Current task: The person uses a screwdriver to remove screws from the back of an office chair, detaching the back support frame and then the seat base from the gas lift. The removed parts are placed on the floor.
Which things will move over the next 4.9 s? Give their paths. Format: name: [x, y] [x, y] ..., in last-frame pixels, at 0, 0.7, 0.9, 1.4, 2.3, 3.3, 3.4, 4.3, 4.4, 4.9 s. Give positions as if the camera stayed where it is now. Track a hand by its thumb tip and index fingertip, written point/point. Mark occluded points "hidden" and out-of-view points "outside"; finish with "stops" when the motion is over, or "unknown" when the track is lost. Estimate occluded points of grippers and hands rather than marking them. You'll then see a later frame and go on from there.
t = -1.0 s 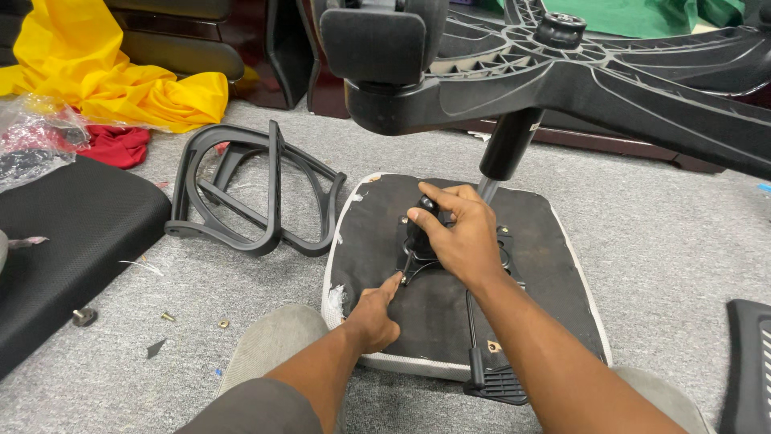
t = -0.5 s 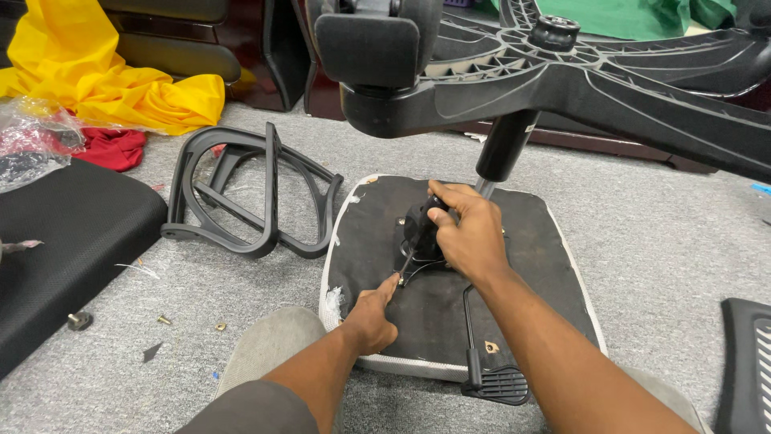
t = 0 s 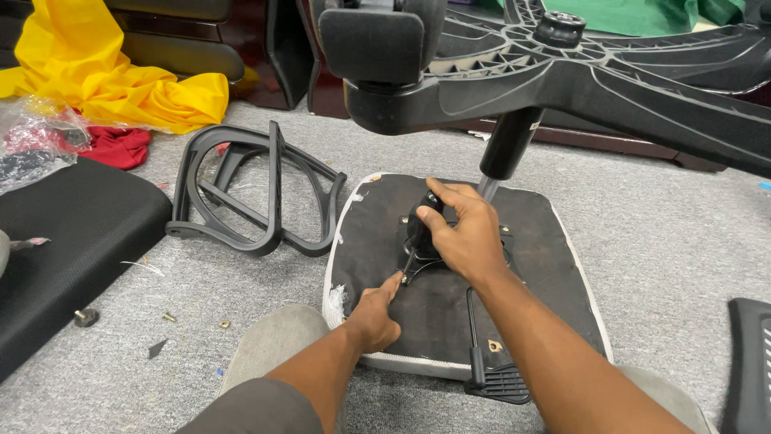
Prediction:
black-handled screwdriver: [419, 231] [419, 232] [420, 231] [419, 231] [421, 234] [420, 232] [421, 231] [421, 229] [420, 230] [450, 236]
right hand: [422, 209]/[427, 175] [426, 209]/[424, 181] [424, 214]/[429, 188] [427, 215]/[426, 186] [418, 214]/[428, 187] [423, 214]/[428, 189] [425, 208]/[423, 178] [426, 211]/[432, 180] [432, 212]/[430, 182] [464, 208]/[473, 189]

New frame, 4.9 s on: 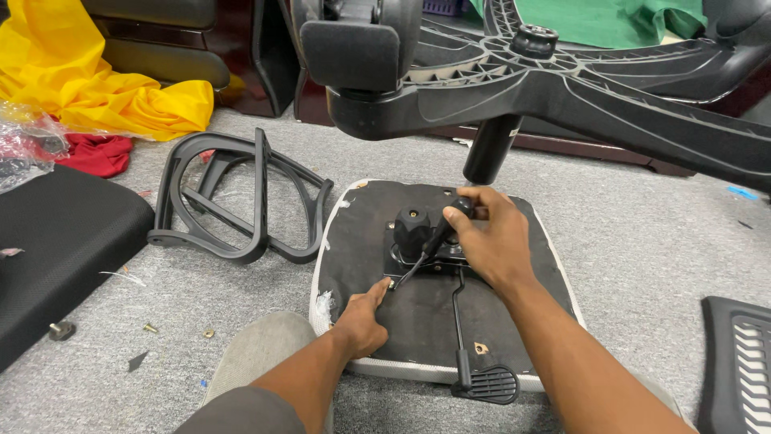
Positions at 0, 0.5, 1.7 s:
black-handled screwdriver: [435, 241] [447, 281] [409, 314]
left hand: [373, 332]/[386, 280] [376, 328]/[387, 281] [425, 283]/[410, 267]
right hand: [448, 213]/[457, 195] [489, 274]/[491, 278] [479, 280]/[478, 262]

